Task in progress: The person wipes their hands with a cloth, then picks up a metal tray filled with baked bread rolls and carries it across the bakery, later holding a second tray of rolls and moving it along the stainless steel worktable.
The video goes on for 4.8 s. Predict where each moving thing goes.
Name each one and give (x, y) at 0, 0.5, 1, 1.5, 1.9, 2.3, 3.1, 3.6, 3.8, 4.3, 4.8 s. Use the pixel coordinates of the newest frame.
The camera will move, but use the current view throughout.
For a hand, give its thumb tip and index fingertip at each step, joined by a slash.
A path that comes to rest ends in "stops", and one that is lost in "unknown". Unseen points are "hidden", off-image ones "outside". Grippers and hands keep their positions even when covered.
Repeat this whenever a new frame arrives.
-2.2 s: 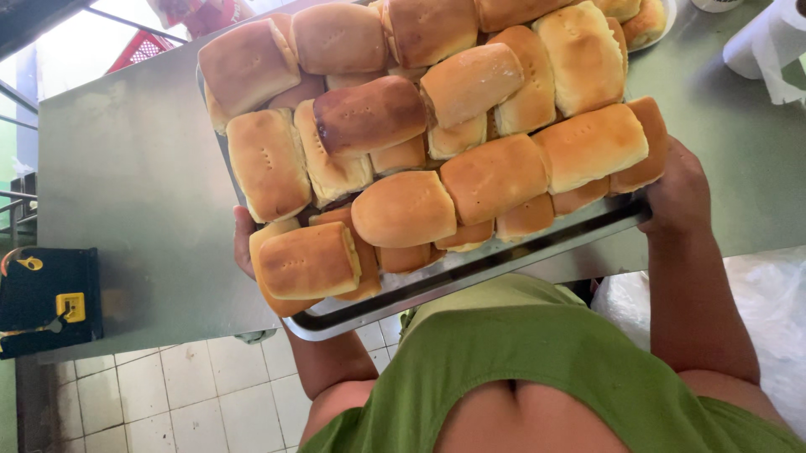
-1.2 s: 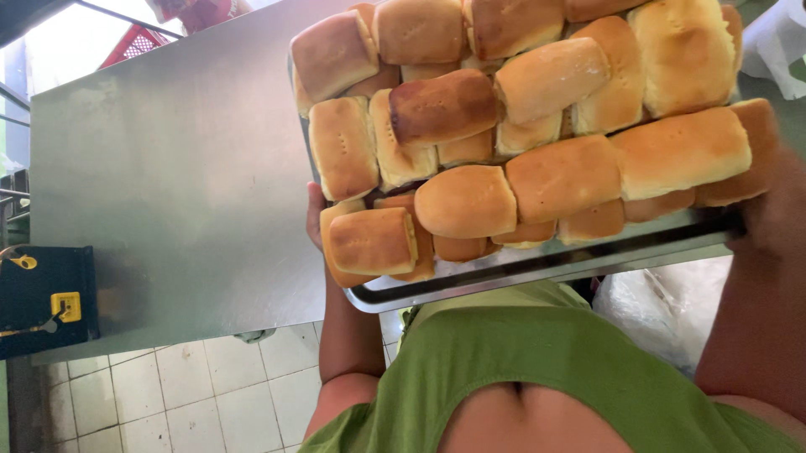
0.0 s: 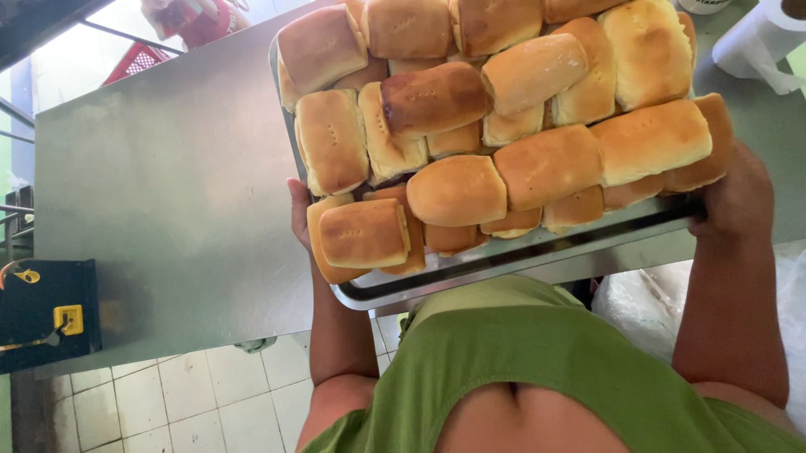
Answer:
metal tray of square bread rolls: (494, 130) (506, 119) (505, 118) (508, 115) (503, 113) (492, 116) (454, 116) (445, 114) (449, 111) (458, 110) (478, 110)
left hand: (288, 182)/(333, 147) (293, 164)/(342, 136) (293, 159)/(342, 134) (297, 157)/(345, 129) (296, 151)/(341, 124) (285, 158)/(331, 129) (262, 180)/(306, 140) (256, 185)/(303, 141) (258, 183)/(304, 142) (263, 172)/(306, 135) (279, 153)/(323, 123)
right hand: (720, 134)/(700, 134) (722, 150)/(706, 149) (712, 150)/(693, 144) (711, 143)/(690, 135) (699, 140)/(678, 131) (706, 141)/(684, 131) (678, 114)/(655, 111) (668, 111)/(648, 102) (671, 108)/(649, 98) (676, 120)/(659, 120) (677, 137)/(659, 134)

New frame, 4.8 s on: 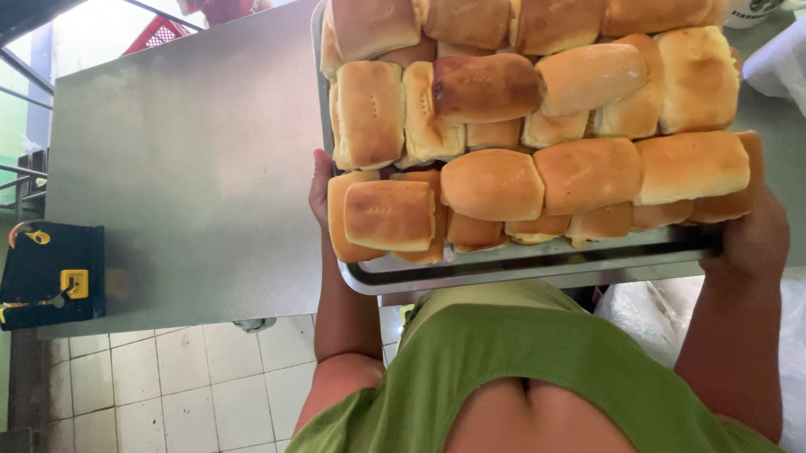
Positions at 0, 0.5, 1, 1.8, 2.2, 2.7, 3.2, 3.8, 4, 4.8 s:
metal tray of square bread rolls: (529, 126) (522, 128) (521, 128) (524, 127) (522, 127) (525, 128) (534, 137) (539, 158) (551, 171) (591, 185)
left hand: (315, 150)/(363, 122) (313, 151)/(361, 123) (313, 154)/(359, 125) (311, 155)/(362, 128) (310, 157)/(358, 127) (314, 157)/(362, 130) (330, 160)/(378, 146) (341, 165)/(395, 164) (364, 167)/(393, 201) (381, 144)/(393, 164)
right hand: (739, 177)/(718, 170) (733, 182)/(715, 176) (734, 177)/(715, 169) (739, 175)/(718, 174) (735, 174)/(715, 171) (738, 177)/(719, 173) (730, 184)/(714, 182) (728, 235)/(708, 232) (742, 256)/(723, 249) outside/(791, 267)

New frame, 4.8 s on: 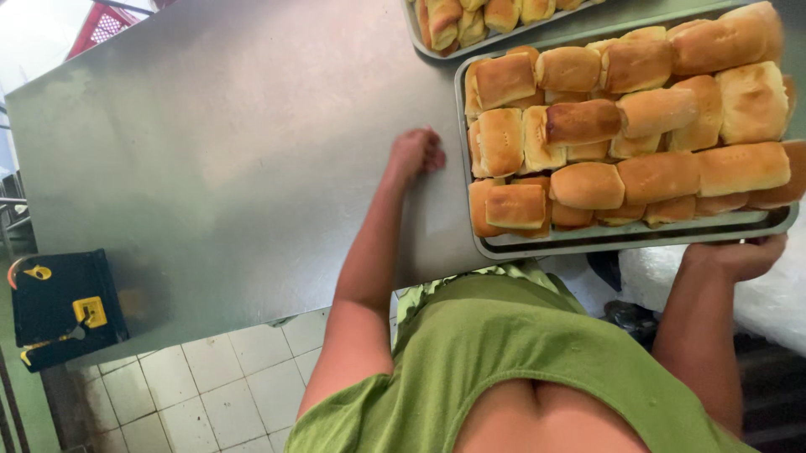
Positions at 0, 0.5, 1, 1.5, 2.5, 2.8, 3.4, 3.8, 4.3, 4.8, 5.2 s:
metal tray of square bread rolls: (623, 138) (624, 145) (628, 153) (645, 162) (633, 137) (631, 137) (612, 222) stops
white tray of oblong bread rolls: (491, 13) (495, 0) outside (418, 14) (316, 217) (330, 252) (344, 261) (371, 255) (412, 260) (410, 265) (438, 257)
left hand: (430, 124)/(440, 139) (423, 41)/(425, 31) (397, 33)/(403, 37) (306, 83)/(315, 86) (252, 329)/(242, 312) (270, 367)/(258, 350) (286, 377)/(280, 361) (378, 392)/(373, 385) (476, 386)/(477, 368) (360, 384)/(366, 379) (449, 387)/(454, 387)
right hand: (797, 226)/(782, 182) (655, 251)/(658, 239) (663, 255)/(664, 247) (695, 258)/(698, 245) (683, 191)/(688, 187) (664, 162)/(670, 155) (619, 169)/(614, 169) (498, 344)/(492, 346) (523, 372)/(513, 361) (521, 346)/(517, 349) (566, 324)/(556, 325)

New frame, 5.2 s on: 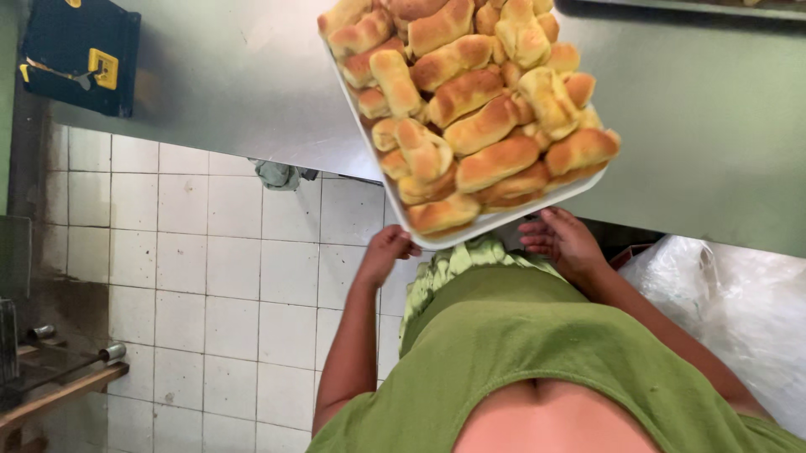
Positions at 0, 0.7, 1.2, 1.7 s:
white tray of oblong bread rolls: (463, 93) (550, 128) (551, 163) (563, 181)
left hand: (406, 233)/(411, 237) (372, 84)/(377, 87) (393, 84)/(415, 116) (418, 93)/(449, 106)
right hand: (546, 214)/(535, 215) (652, 228)/(653, 228) (700, 262)/(654, 238) (691, 290)/(665, 262)

